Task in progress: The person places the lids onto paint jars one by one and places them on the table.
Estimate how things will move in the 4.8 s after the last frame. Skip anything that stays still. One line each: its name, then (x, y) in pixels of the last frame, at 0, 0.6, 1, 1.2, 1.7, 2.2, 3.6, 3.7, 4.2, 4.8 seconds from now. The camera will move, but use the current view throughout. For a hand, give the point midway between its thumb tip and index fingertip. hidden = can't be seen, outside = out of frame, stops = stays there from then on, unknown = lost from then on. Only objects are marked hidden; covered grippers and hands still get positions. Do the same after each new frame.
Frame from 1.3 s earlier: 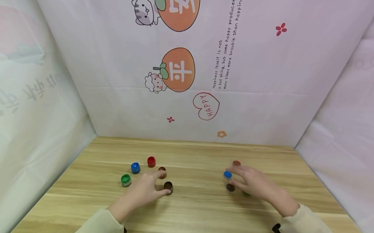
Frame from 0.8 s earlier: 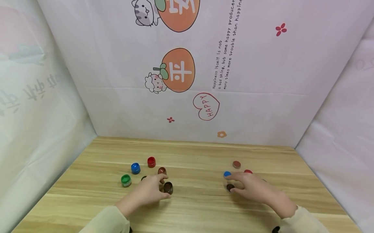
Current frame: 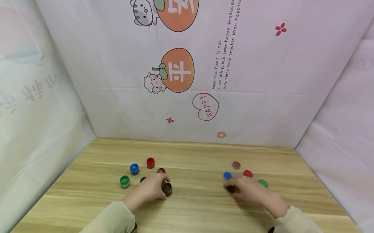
dark brown paint jar: (167, 190) (167, 189) (167, 188) (168, 186) (173, 182) (177, 179) (187, 180) (188, 180) (190, 181) (192, 182)
dark brown jar lid: (230, 189) (230, 188) (231, 186) (232, 184) (233, 180) (229, 179) (208, 171) (205, 171) (196, 174) (194, 176)
left hand: (172, 191) (171, 192) (171, 190) (172, 189) (178, 186) (180, 181) (191, 181) (192, 182) (193, 181) (197, 182)
right hand: (231, 191) (231, 190) (232, 188) (232, 185) (233, 184) (230, 182) (209, 175) (207, 175) (198, 177) (195, 179)

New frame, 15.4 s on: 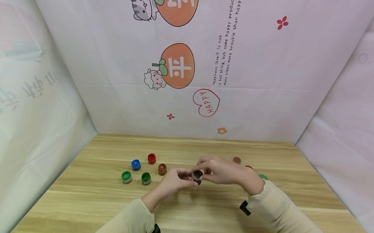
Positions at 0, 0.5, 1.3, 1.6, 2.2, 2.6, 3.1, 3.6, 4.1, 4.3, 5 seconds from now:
dark brown paint jar: (197, 180) (196, 178) (199, 176) (203, 174) (214, 172) (216, 173) stops
dark brown jar lid: (198, 174) (197, 172) (201, 170) (205, 168) (215, 167) (217, 168) stops
dark green paint jar: (146, 179) (146, 179) (146, 179) (146, 179) (146, 179) (146, 179) (146, 179) (146, 178) (146, 176) (148, 175) (153, 171)
left hand: (200, 179) (199, 177) (196, 172) (186, 170) (157, 167) (153, 173) (151, 180) (150, 180) (151, 178) (152, 176) (158, 173)
right hand: (200, 177) (200, 175) (203, 174) (208, 171) (217, 169) (219, 169) (219, 172) (219, 172) (219, 170) (219, 170) (227, 167)

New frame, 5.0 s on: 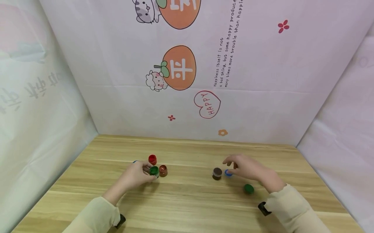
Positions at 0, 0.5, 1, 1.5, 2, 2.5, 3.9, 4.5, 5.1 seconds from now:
dark green paint jar: (154, 172) (159, 171) (164, 170) (167, 171) (171, 172) (176, 173) (184, 176) (189, 176) (191, 177)
dark green jar lid: (249, 189) (249, 189) (249, 189) (249, 189) (248, 188) (244, 183) (218, 174) (204, 172) (197, 172)
left hand: (159, 174) (163, 172) (168, 172) (170, 173) (175, 174) (180, 175) (188, 179) (193, 178) (196, 179)
right hand: (228, 169) (240, 173) (247, 187) (250, 192) (250, 192) (245, 186) (220, 177) (206, 174) (200, 176)

